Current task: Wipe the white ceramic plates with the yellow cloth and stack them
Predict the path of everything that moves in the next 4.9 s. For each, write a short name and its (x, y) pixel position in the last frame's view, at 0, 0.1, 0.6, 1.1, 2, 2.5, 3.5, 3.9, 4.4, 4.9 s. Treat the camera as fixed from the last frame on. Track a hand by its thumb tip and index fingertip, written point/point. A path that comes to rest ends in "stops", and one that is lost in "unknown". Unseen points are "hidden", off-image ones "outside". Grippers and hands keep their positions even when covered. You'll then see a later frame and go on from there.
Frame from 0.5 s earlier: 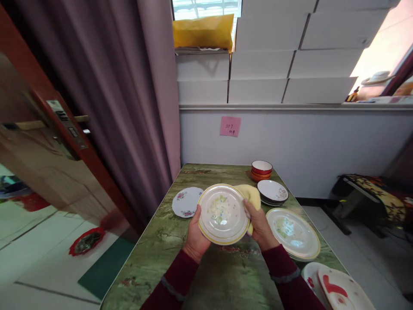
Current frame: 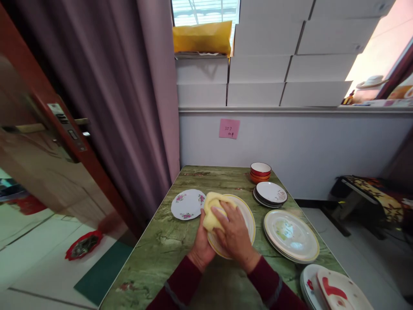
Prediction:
yellow-rimmed white plate with green pattern: (231, 226) (225, 228) (222, 213) (215, 214) (214, 210) (230, 222) (228, 217) (224, 226) (229, 230) (223, 218)
yellow cloth: (214, 211) (222, 197) (211, 223) (225, 220) (246, 209) (252, 199) (254, 208) (250, 198) (218, 211) (216, 225)
left hand: (207, 210)/(224, 206) (211, 212)/(222, 207) (203, 207)/(219, 203) (196, 206)/(211, 200) (207, 212)/(205, 203) (211, 215)/(218, 210) (211, 216)/(216, 210) (205, 213)/(217, 208) (211, 213)/(226, 210) (205, 211)/(219, 206)
right hand: (216, 227)/(212, 209) (224, 212)/(222, 195) (213, 240)/(212, 220) (221, 235)/(222, 215) (249, 208)/(240, 204) (242, 212)/(240, 201) (241, 213)/(243, 209) (242, 203)/(246, 198) (218, 227)/(216, 208) (215, 241)/(214, 225)

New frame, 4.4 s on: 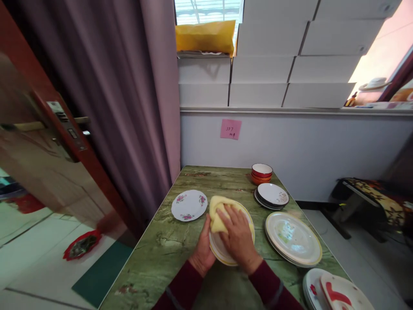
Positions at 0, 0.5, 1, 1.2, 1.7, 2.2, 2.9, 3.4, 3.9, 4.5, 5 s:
yellow-rimmed white plate with green pattern: (231, 232) (225, 220) (222, 228) (219, 226) (216, 222) (214, 220) (219, 211) (228, 231) (217, 204) (228, 227) (219, 210)
yellow cloth: (220, 213) (218, 228) (251, 215) (251, 218) (252, 220) (254, 224) (236, 223) (247, 212) (239, 212) (247, 209) (235, 229)
left hand: (212, 215)/(228, 212) (206, 213)/(221, 208) (206, 220)/(217, 213) (205, 218)/(216, 211) (203, 215)/(212, 208) (199, 213)/(208, 205) (204, 208)/(203, 200) (214, 221)/(218, 215) (204, 201)/(206, 196) (214, 211)/(222, 206) (203, 208)/(211, 201)
right hand: (220, 230)/(218, 210) (217, 244)/(215, 227) (251, 204)/(239, 205) (252, 207)/(239, 206) (255, 217)/(248, 214) (258, 220)/(252, 220) (228, 213)/(226, 209) (239, 222)/(239, 215) (230, 207)/(232, 203) (239, 214)/(236, 207) (227, 219)/(228, 222)

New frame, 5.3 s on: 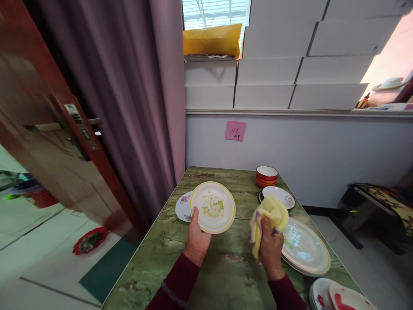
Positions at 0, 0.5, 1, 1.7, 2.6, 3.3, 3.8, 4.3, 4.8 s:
yellow-rimmed white plate with green pattern: (213, 208) (233, 227) (226, 213) (237, 243) (228, 212) (238, 238) (225, 212) (237, 222) (226, 215)
yellow cloth: (268, 219) (226, 203) (252, 222) (253, 214) (251, 222) (236, 204) (252, 234) (265, 218) (239, 214)
left hand: (199, 207)/(204, 200) (211, 213)/(224, 206) (209, 209)/(215, 202) (220, 218)/(226, 219) (206, 210)/(216, 202) (220, 217)/(228, 211) (200, 210)/(211, 200) (215, 210)/(226, 204) (208, 204)/(224, 198)
right hand: (261, 218)/(260, 218) (220, 221)/(225, 199) (241, 215)/(238, 207) (246, 226)/(245, 212) (242, 212)/(242, 207) (231, 220)/(237, 199) (242, 223)/(238, 217) (253, 218)/(253, 209) (231, 234)/(242, 208)

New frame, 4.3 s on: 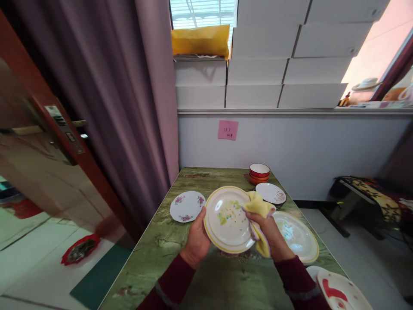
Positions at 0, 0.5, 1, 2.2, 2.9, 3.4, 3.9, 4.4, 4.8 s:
yellow-rimmed white plate with green pattern: (231, 220) (221, 213) (224, 223) (229, 229) (219, 219) (221, 210) (226, 226) (221, 211) (230, 221)
yellow cloth: (258, 214) (233, 212) (247, 205) (247, 200) (240, 221) (234, 238) (247, 208) (231, 213) (219, 218)
left hand: (209, 209)/(220, 202) (202, 204)/(218, 197) (208, 210)/(218, 203) (210, 208)/(224, 206) (204, 207)/(210, 200) (201, 213)/(214, 205) (206, 209)/(215, 205) (201, 206)/(210, 199) (210, 210)/(221, 205)
right hand: (246, 214)/(246, 206) (225, 231)/(235, 205) (235, 205)/(239, 197) (238, 207)/(240, 198) unknown

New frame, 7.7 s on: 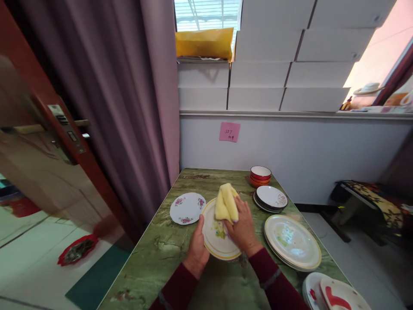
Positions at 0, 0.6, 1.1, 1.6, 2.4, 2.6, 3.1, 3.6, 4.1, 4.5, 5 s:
yellow-rimmed white plate with green pattern: (224, 229) (224, 216) (232, 231) (235, 232) (227, 212) (231, 220) (219, 215) (218, 221) (218, 214) (223, 222) (228, 219)
yellow cloth: (227, 203) (242, 231) (251, 210) (217, 217) (248, 227) (254, 214) (234, 213) (238, 201) (237, 235) (250, 218) (221, 229)
left hand: (205, 216)/(216, 207) (203, 218)/(213, 208) (210, 215)/(224, 209) (209, 215)/(225, 209) (204, 217)/(212, 206) (204, 213)/(217, 207) (199, 207)/(216, 199) (196, 208)/(212, 199) (209, 220)/(214, 209) (207, 217)/(216, 210) (208, 212)/(226, 206)
right hand: (225, 219)/(231, 200) (233, 224)/(236, 218) (244, 214)/(243, 204) (216, 236)/(221, 210) (239, 219)/(238, 213) (245, 215)/(242, 207) (233, 231)/(238, 207) (230, 210)/(235, 200) (231, 222)/(228, 220) (240, 218)/(240, 210) (221, 245)/(231, 220)

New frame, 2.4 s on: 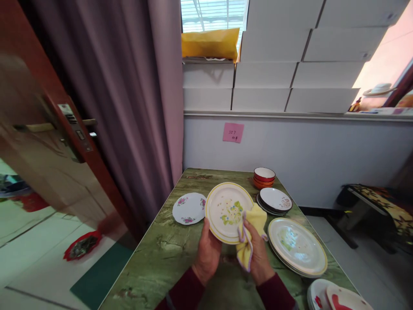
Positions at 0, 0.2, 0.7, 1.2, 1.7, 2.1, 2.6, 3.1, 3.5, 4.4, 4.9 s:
yellow-rimmed white plate with green pattern: (229, 214) (233, 222) (222, 216) (220, 222) (220, 215) (226, 223) (231, 221) (221, 216) (218, 221) (233, 235) (221, 212)
yellow cloth: (251, 229) (257, 216) (236, 214) (240, 202) (239, 237) (252, 220) (223, 230) (226, 234) (238, 212) (227, 209) (240, 244)
left hand: (206, 218)/(214, 207) (206, 213)/(219, 208) (201, 207)/(218, 200) (198, 209)/(215, 200) (211, 221)/(217, 210) (209, 218)/(218, 211) (211, 213)/(228, 208) (199, 211)/(217, 204) (197, 213)/(212, 202) (208, 216)/(225, 210) (196, 215)/(214, 202)
right hand: (242, 220)/(241, 214) (248, 217)/(244, 209) (235, 232)/(241, 209) (233, 211)/(237, 202) (233, 223)/(231, 222) (243, 220)/(243, 212) (223, 247)/(233, 221) (225, 250)/(228, 227) (232, 229)/(241, 209) (225, 229)/(232, 205) (238, 230)/(231, 223)

